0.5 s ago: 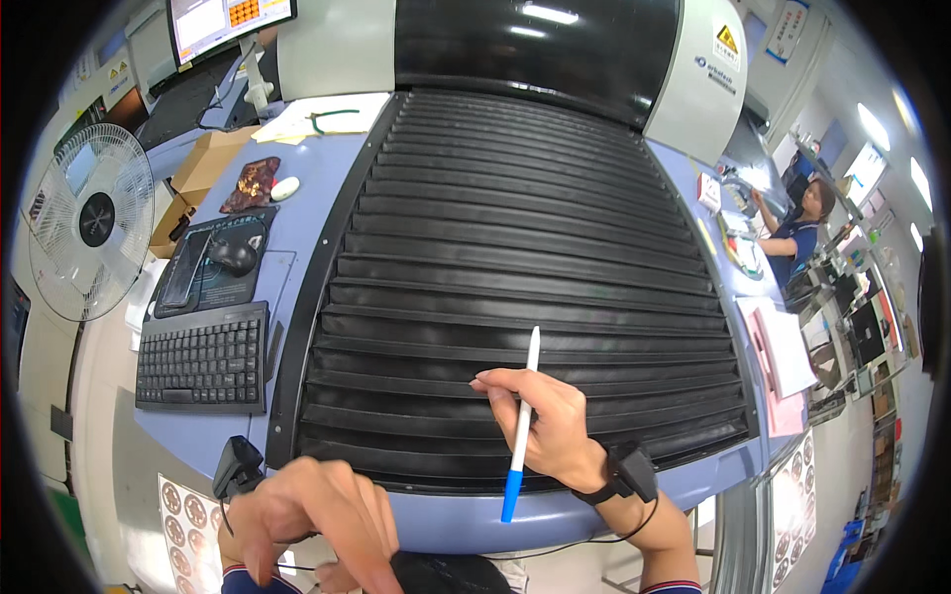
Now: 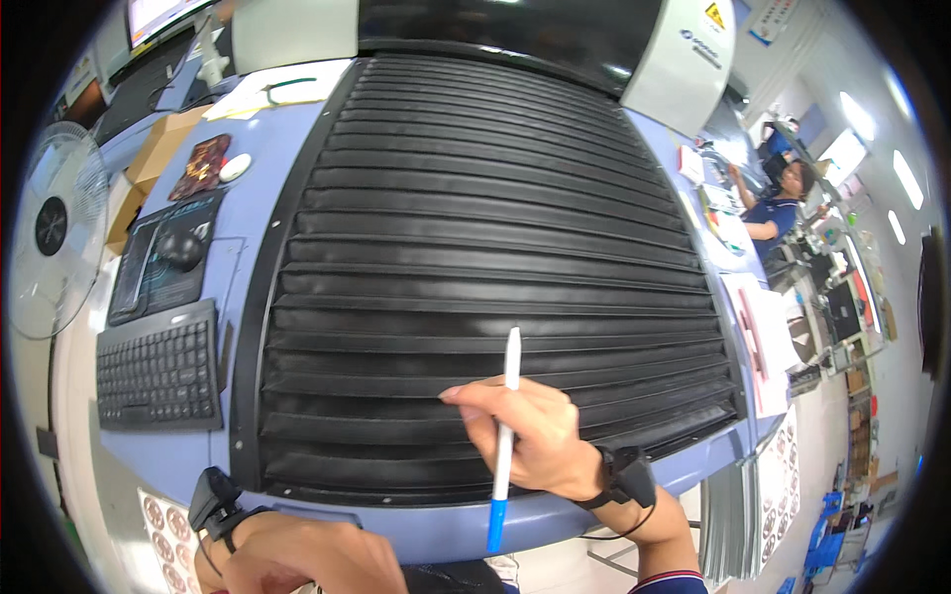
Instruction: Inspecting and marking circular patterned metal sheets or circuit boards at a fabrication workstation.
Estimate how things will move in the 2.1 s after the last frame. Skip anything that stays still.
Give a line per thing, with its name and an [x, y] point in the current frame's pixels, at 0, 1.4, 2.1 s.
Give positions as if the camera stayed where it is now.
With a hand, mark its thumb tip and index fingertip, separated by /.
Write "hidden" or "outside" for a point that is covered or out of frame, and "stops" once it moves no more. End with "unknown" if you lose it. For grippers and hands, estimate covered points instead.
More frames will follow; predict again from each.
white marker pen with blue cap: [505, 440] [506, 412] [506, 392]
left hand: outside [356, 365]/[322, 396] [398, 338]/[388, 345]
right hand: [473, 405]/[461, 395] [474, 379]/[467, 364] [477, 362]/[469, 352]

